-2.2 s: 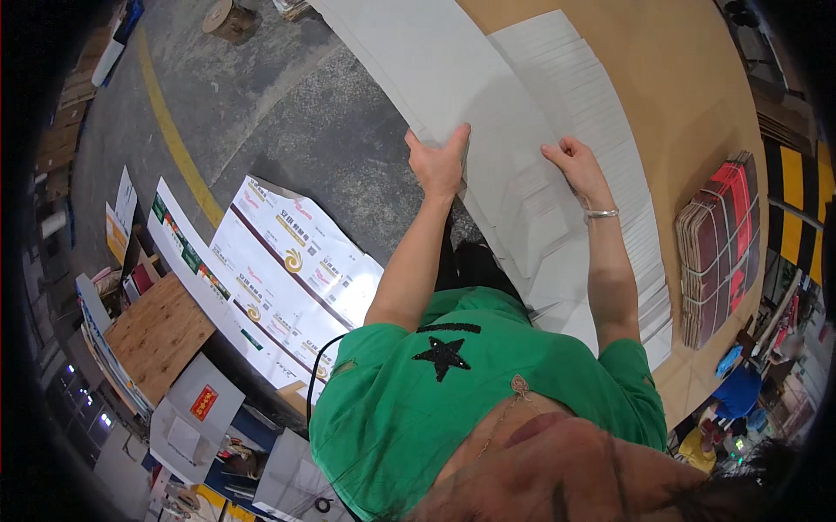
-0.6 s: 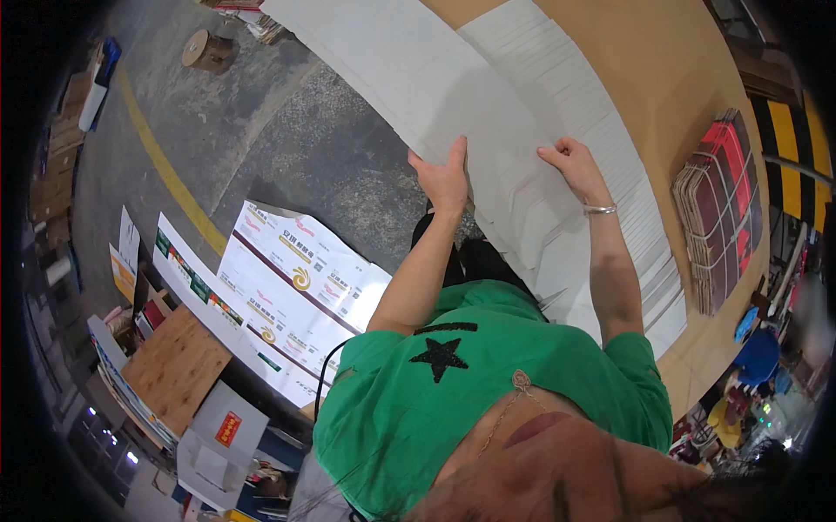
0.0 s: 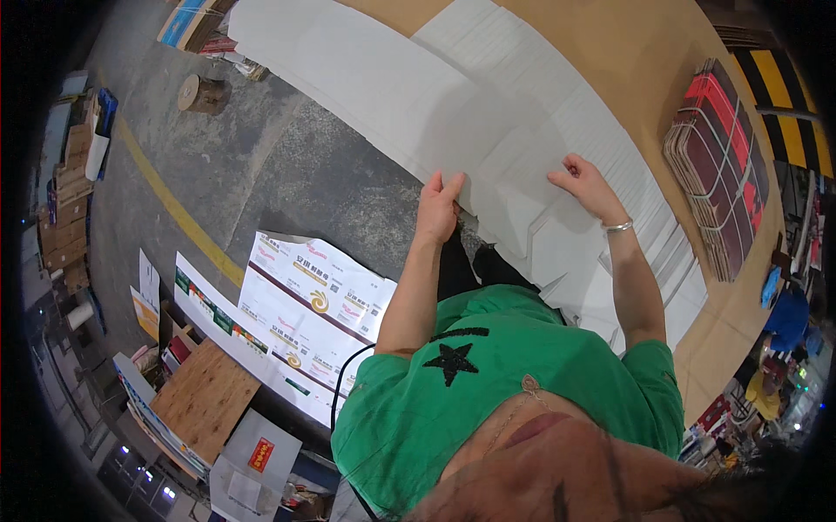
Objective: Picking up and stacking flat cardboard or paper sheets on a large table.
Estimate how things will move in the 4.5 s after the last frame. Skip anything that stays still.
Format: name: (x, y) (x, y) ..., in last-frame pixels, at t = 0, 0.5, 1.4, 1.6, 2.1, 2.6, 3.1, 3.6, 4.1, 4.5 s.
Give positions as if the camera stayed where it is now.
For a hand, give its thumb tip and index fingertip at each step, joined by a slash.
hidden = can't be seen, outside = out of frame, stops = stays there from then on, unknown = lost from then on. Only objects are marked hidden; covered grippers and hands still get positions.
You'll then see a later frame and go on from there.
stack of grey-white die-cut cardboard sheets: (503, 183) (497, 179) (536, 201) (514, 193) (515, 184) (520, 199) (529, 194) (525, 198) (517, 192) (511, 191)
left hand: (462, 175)/(462, 165) (459, 171)/(465, 164) (491, 200)/(480, 186) (471, 183)/(465, 176) (469, 194)/(463, 180) (484, 203)/(474, 193) (491, 196)/(475, 182) (487, 203)/(476, 186) (477, 187)/(469, 182) (473, 192)/(460, 191)
right hand: (553, 173)/(563, 176) (535, 152)/(544, 161) (676, 242)/(684, 244) (674, 243)/(683, 243) (672, 251)/(681, 248) (674, 246)/(681, 245) (675, 251)/(681, 249) (654, 220)/(667, 207) (662, 231)/(673, 230) (665, 230)/(673, 232)

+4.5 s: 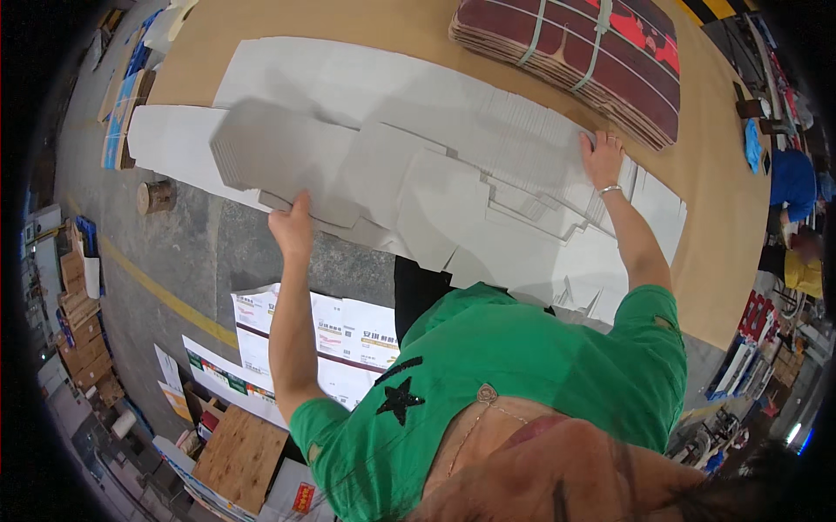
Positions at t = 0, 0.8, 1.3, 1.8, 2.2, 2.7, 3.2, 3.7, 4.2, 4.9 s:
stack of grey-white die-cut cardboard sheets: (350, 172) (348, 167) (339, 166) (339, 173) (338, 178) (335, 170) (331, 166) (331, 175) (311, 153) (292, 152)
left hand: (305, 191)/(303, 195) (307, 191)/(302, 190) (299, 194)/(292, 189) (279, 182)/(289, 184) (281, 185)/(284, 183) (291, 191)/(286, 194) (281, 182)/(282, 190) (277, 186)/(283, 186) (295, 183)/(298, 179) (290, 206)/(299, 222)
right hand: (585, 133)/(599, 132) (588, 138)/(602, 138) (589, 139)/(600, 139) (591, 143)/(602, 141) (589, 142)/(599, 141) (591, 142)/(601, 141) (547, 121)/(555, 104) (500, 130)/(506, 104) (386, 97)/(389, 86) (290, 112)/(295, 111)

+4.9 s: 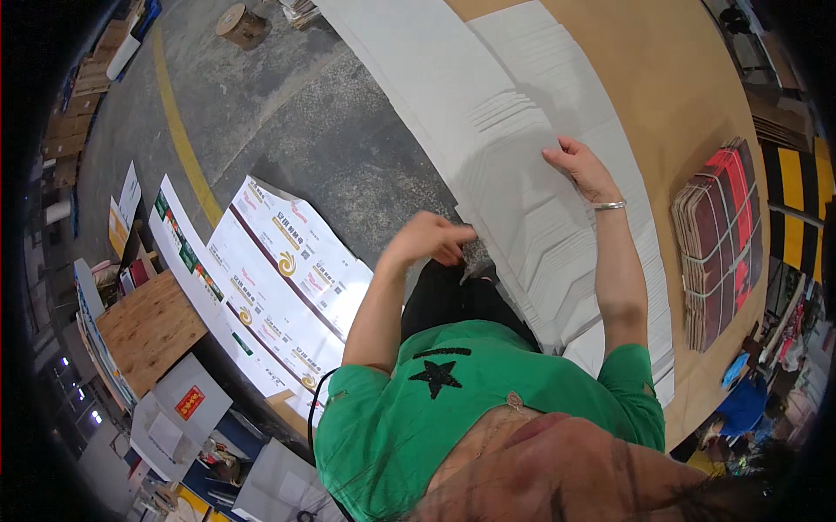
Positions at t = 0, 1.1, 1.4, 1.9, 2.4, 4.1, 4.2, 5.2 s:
stack of grey-white die-cut cardboard sheets: (507, 176) (506, 175) (505, 174) (509, 176) (515, 181) (521, 203) (520, 203) (518, 197)
left hand: (471, 231)/(459, 247) (456, 142)/(444, 141) (457, 145)/(446, 143) (461, 145)/(443, 141) (467, 150)/(443, 151) (477, 171)/(456, 169) stops
right hand: (545, 145)/(542, 143) (540, 148)/(552, 160) (539, 152)/(560, 166) (544, 154)/(566, 167) (551, 168)/(570, 179) (557, 172)/(568, 186) stops

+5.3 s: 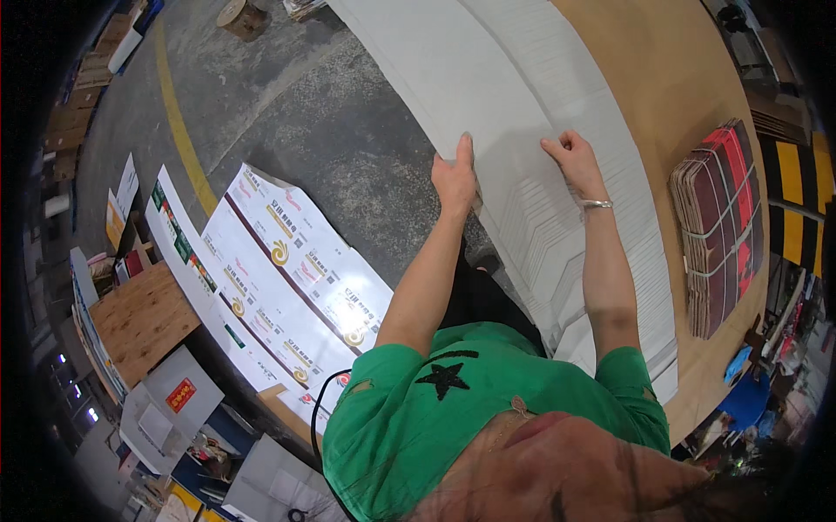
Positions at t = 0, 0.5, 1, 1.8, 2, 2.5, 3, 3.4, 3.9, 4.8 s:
stack of grey-white die-cut cardboard sheets: (512, 167) (514, 169) (524, 186) (533, 223) (533, 222) (536, 218) (534, 216) (532, 219) (537, 223) (547, 227)
left hand: (467, 138)/(454, 140) (466, 142)/(455, 141) (470, 151)/(457, 153) (493, 196)/(479, 190) (492, 195)/(478, 188) (493, 193)/(475, 190) (493, 191)/(475, 186) (492, 189)/(468, 185) (495, 197)/(479, 191) (505, 204)/(489, 201)
right hand: (547, 141)/(560, 152) (551, 145)/(564, 158) (561, 158)/(573, 172) (574, 209)/(583, 218) (573, 205)/(583, 216) (574, 203)/(586, 213) (571, 198)/(586, 206) (570, 198)/(587, 206) (573, 209)/(591, 217) (581, 217)/(600, 223)

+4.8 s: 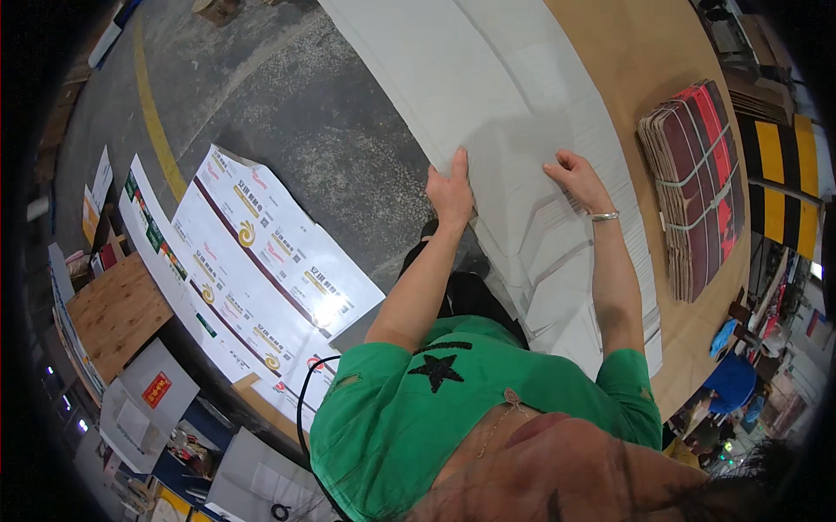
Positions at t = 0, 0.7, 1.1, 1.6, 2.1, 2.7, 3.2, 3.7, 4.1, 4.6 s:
stack of grey-white die-cut cardboard sheets: (509, 176) (507, 179) (517, 189) (510, 190) (508, 188) (512, 192) (515, 196) (518, 201) (518, 204) (523, 214)
left hand: (462, 151)/(447, 153) (467, 149)/(441, 149) (473, 163)/(449, 163) (467, 162)/(445, 161) (461, 159)/(446, 159) (473, 162)/(445, 161) (475, 164)/(441, 166) (482, 168)/(440, 168) (480, 172)/(436, 171) (486, 189)/(460, 182)
right hand: (546, 166)/(567, 172) (544, 163)/(565, 171) (572, 185)/(580, 190) (551, 173)/(556, 179) (545, 171)/(554, 180) (549, 177)/(564, 190) (551, 179)/(565, 193) (557, 187)/(573, 199) (557, 192)/(571, 203) (557, 202)/(568, 209)

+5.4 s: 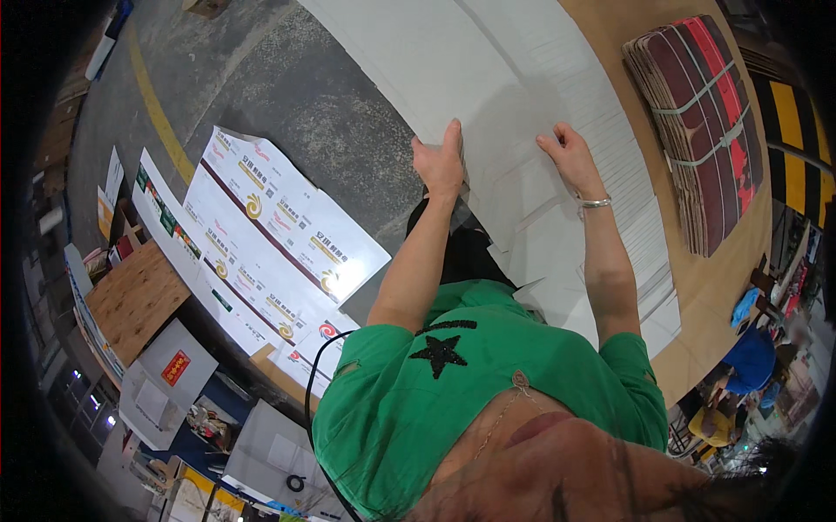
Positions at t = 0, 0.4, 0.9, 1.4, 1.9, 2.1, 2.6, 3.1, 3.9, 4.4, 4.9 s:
stack of grey-white die-cut cardboard sheets: (500, 154) (501, 155) (504, 160) (505, 161) (507, 159) (508, 167) (512, 168) (514, 173) (519, 179) (515, 176) (516, 184)
left hand: (457, 123)/(429, 127) (461, 123)/(423, 124) (467, 128)/(419, 124) (463, 128)/(416, 126) (467, 129)/(414, 127) (471, 137)/(417, 133) (473, 136)/(414, 131) (477, 137)/(417, 130) (482, 145)/(417, 135) (481, 146)/(417, 134) (484, 157)/(416, 140)
right hand: (539, 139)/(556, 147) (542, 143)/(559, 154) (543, 146)/(554, 153) (544, 146)/(558, 154) (546, 149)/(561, 158) (545, 155)/(567, 164) (547, 159)/(566, 168) (550, 165)/(567, 172) (560, 186)/(571, 183) (552, 171)/(570, 178) (554, 172)/(570, 175)

